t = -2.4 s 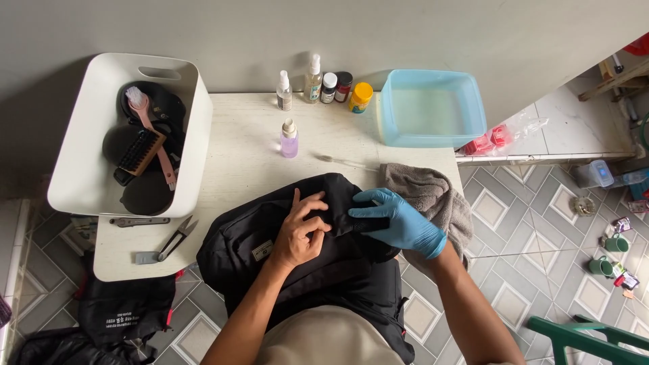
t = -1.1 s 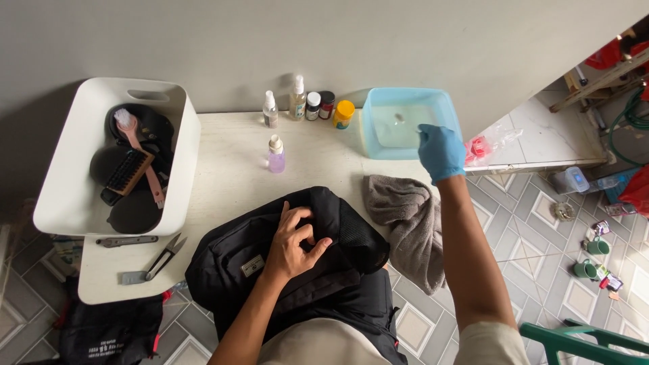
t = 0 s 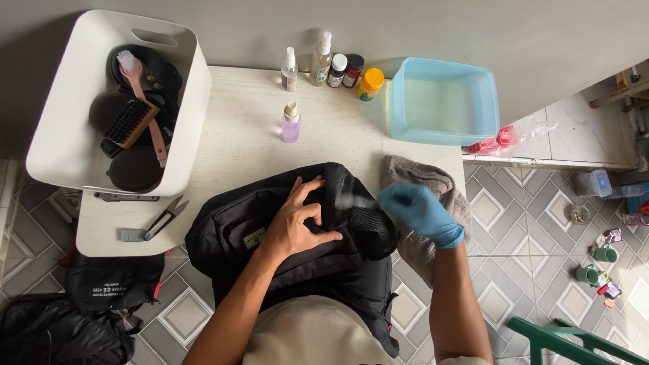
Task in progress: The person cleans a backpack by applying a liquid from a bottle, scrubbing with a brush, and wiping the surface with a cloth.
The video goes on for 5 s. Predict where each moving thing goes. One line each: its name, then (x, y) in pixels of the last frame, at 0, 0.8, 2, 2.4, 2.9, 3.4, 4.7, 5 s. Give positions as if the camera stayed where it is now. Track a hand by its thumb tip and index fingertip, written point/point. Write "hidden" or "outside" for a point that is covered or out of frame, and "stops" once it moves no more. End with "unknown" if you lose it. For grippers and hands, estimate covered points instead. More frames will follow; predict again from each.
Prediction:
clear toothbrush: (367, 203) (362, 176) (368, 210) (359, 200) (352, 192) (375, 160) (345, 166) (345, 166)
purple spray bottle: (291, 124) (291, 124) (291, 124) (291, 124) (291, 124) (291, 124) (381, 197) (360, 199)
right hand: (379, 204)/(377, 203) (375, 186)/(370, 179) (388, 215)/(381, 205) (371, 202)/(367, 195) (366, 188)/(364, 187) (388, 163)/(389, 162) (375, 200)/(360, 172) (358, 208)/(334, 180)

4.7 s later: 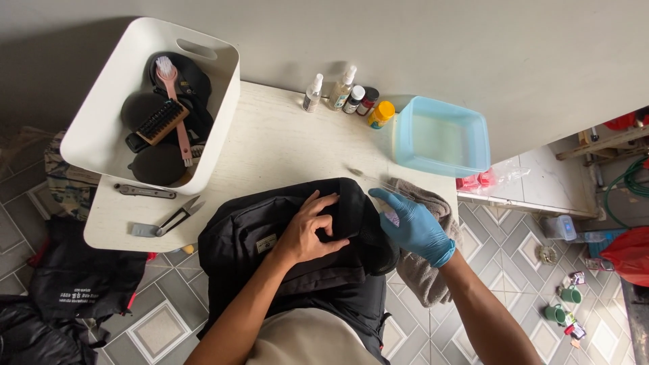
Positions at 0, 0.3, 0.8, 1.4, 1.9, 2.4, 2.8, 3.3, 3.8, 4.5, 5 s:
clear toothbrush: (375, 179) (375, 179) (375, 179) (375, 179) (375, 179) (402, 171) (391, 195) (386, 183) (377, 195) (381, 199) (387, 207)
purple spray bottle: (389, 214) (373, 213) (384, 193) (358, 135) (342, 146) stops
right hand: (383, 217)/(372, 189) (369, 221)/(351, 193) (374, 198)/(361, 170) (350, 128)/(354, 111) (355, 159)/(370, 124) (404, 184)/(395, 175) (387, 207)/(382, 202) (383, 193)/(379, 188) (373, 194)/(372, 192) (384, 208)/(384, 203) (388, 213)/(387, 211)

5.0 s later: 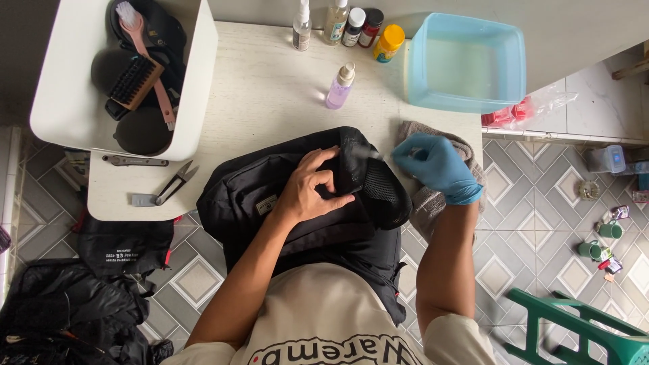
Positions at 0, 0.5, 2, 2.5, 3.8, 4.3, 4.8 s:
clear toothbrush: (387, 156) (371, 152) (384, 166) (376, 158) (395, 102) stops
grey towel: (436, 180) (436, 180) (436, 180) (436, 180) (468, 174) (417, 175) (390, 205)
right hand: (396, 161)/(395, 159) (378, 147)/(375, 145) (391, 163)/(389, 165) (384, 160)/(384, 159) (514, 153)/(517, 150) (339, 144)/(331, 122) (387, 206)/(376, 207)

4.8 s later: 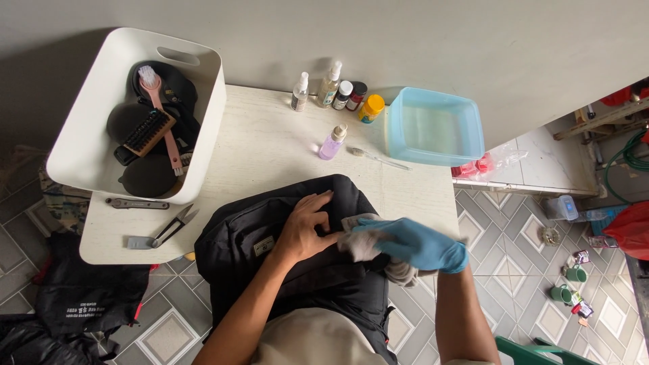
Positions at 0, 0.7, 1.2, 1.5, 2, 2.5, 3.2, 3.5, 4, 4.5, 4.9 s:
black backpack: (296, 246) (296, 248) (296, 250) (287, 256) (290, 258) (292, 265) (323, 246) (332, 244) (345, 234) (336, 233) (334, 235)
grey towel: (380, 246) (385, 222) (423, 214) (421, 213) (433, 203) stops
left hand: (337, 235)/(324, 232) (340, 236)/(326, 235) (346, 240)/(333, 223) (293, 242)/(283, 230) (225, 260)/(204, 241) (228, 251)/(226, 234) (266, 216)/(265, 213) (267, 203)/(273, 205) (320, 201)/(301, 159) (308, 201)/(309, 203) (311, 198)/(300, 176)
right hand: (377, 248)/(367, 250) (386, 200)/(380, 194) (446, 187)/(445, 189) (420, 198)/(436, 193) (355, 220)/(370, 188) (265, 252)/(263, 254) (300, 249)/(301, 249) (384, 226)/(397, 208) (406, 235)/(429, 205) (330, 230)/(327, 187) (317, 243)/(312, 233)

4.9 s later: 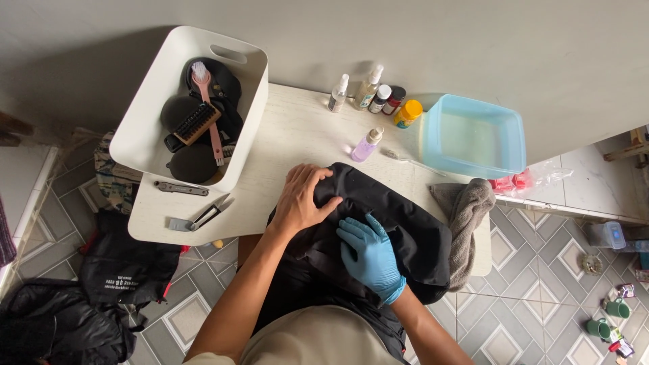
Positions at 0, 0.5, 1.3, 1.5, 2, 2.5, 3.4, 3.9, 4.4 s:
purple spray bottle: (366, 145) (366, 145) (365, 147) (379, 163) (382, 204) (355, 196) (362, 136) (369, 128) (369, 125)
left hand: (339, 199)/(331, 176) (338, 214)/(324, 158) (339, 215)/(309, 164) stops
right hand: (342, 243)/(337, 233) (331, 219)/(333, 183) (355, 147)/(378, 132) (388, 156)/(385, 136) (375, 207)/(390, 167) (344, 200)/(346, 164) (360, 147)/(366, 114) (361, 127)/(374, 103) (411, 166)/(408, 167)

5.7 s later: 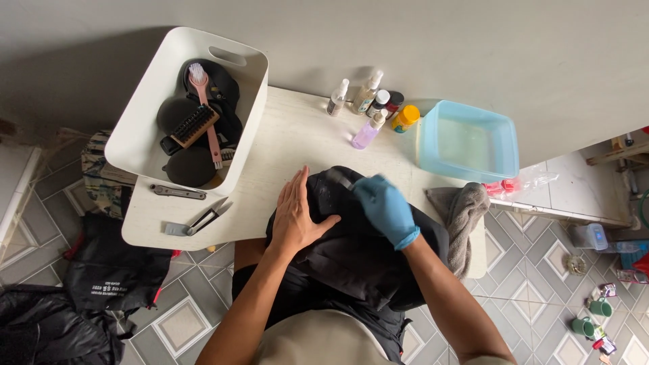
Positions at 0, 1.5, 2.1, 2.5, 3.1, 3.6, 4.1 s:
right hand: (357, 190)/(353, 184) (358, 195)/(356, 192) (354, 179)/(353, 175) (348, 189)/(345, 182) (353, 189)/(351, 182) (337, 187)/(335, 181) (357, 187)/(356, 183)

